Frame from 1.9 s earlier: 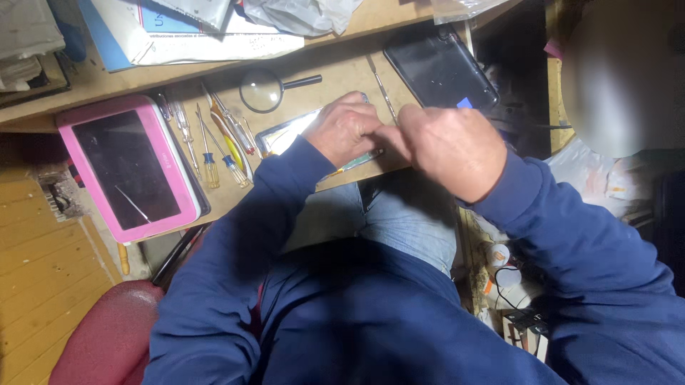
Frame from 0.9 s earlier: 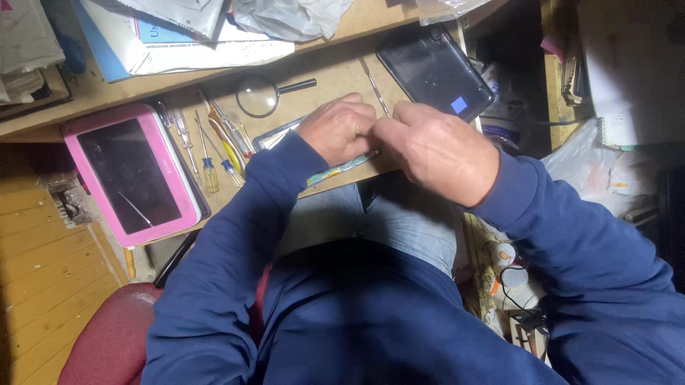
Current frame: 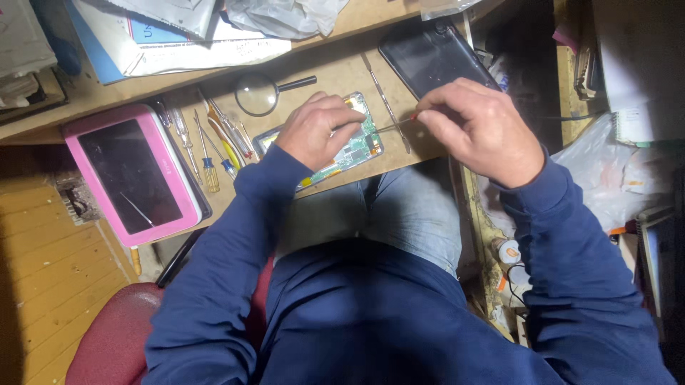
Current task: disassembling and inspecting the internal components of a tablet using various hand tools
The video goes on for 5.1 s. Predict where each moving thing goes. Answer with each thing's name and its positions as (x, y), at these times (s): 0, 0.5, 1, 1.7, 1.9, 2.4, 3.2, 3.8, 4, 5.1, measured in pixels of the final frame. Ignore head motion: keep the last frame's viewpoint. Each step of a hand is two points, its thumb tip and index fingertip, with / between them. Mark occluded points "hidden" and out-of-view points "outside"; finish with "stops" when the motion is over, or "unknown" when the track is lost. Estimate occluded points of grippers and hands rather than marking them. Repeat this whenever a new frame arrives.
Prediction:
red-handled screwdriver: (407, 121) (417, 112) (479, 124) (496, 149) (487, 150) (465, 137) (425, 132) (409, 120) stops
left hand: (357, 124)/(365, 120) (373, 128)/(374, 120) (419, 99)/(417, 100) (426, 67)/(434, 60) (394, 103)/(398, 98) (338, 180)/(339, 171) (345, 175)/(329, 123) (343, 172)/(328, 126) (341, 173)/(327, 128) (322, 185)/(296, 127)
right hand: (421, 113)/(421, 107) (446, 99)/(439, 95) (515, 118)/(507, 112) (543, 146)/(529, 141) (530, 148)/(520, 142) (487, 150)/(491, 136) (446, 150)/(447, 135) (421, 137)/(415, 132) stops

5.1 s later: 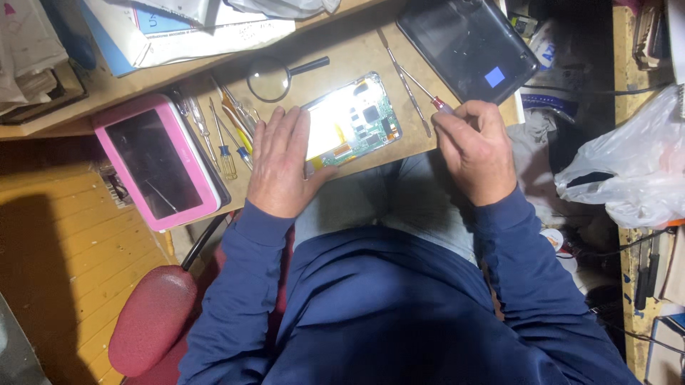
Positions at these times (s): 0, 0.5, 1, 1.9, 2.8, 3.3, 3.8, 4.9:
opened tablet with exposed circuit board: (337, 125) (335, 125) (336, 126) (311, 93) (296, 85) (328, 115) stops
red-handled screwdriver: (432, 98) (418, 86) (426, 95) stops
metal pry tool (spudger): (405, 83) (405, 83) (395, 72) (423, 110) (422, 110) (436, 137) (436, 140) (431, 135)
left hand: (335, 173)/(307, 115) (335, 175)/(305, 112) (338, 177)/(307, 104) (297, 110)/(308, 113) (274, 94)/(264, 113) (334, 149)/(326, 114) (336, 153)/(327, 121) (309, 151)/(295, 105)
right hand: (439, 121)/(436, 118) (408, 105)/(415, 102) (413, 97)/(423, 99) (431, 125)/(439, 129) (435, 130)/(440, 130) (441, 146)/(445, 146) (453, 156)/(452, 154) (447, 155)/(445, 151)

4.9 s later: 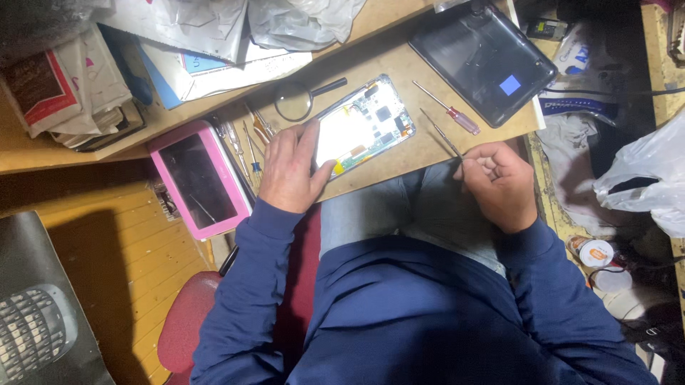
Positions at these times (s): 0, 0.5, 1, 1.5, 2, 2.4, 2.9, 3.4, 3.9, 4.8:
metal pry tool (spudger): (448, 143) (469, 143) (463, 143) (449, 122) (442, 117) stops
left hand: (330, 164)/(316, 122) (330, 163)/(316, 122) (358, 150)/(354, 130) (383, 140)/(382, 125) (386, 140)/(384, 124) stops
right hand: (466, 162)/(464, 159) (481, 156)/(476, 150) (469, 162)/(460, 155) (466, 125)/(461, 121) (461, 113)/(459, 112) (456, 111)/(455, 113) (454, 112)/(454, 110) (455, 113)/(453, 110) (455, 113)/(454, 111) (449, 112)/(452, 107)

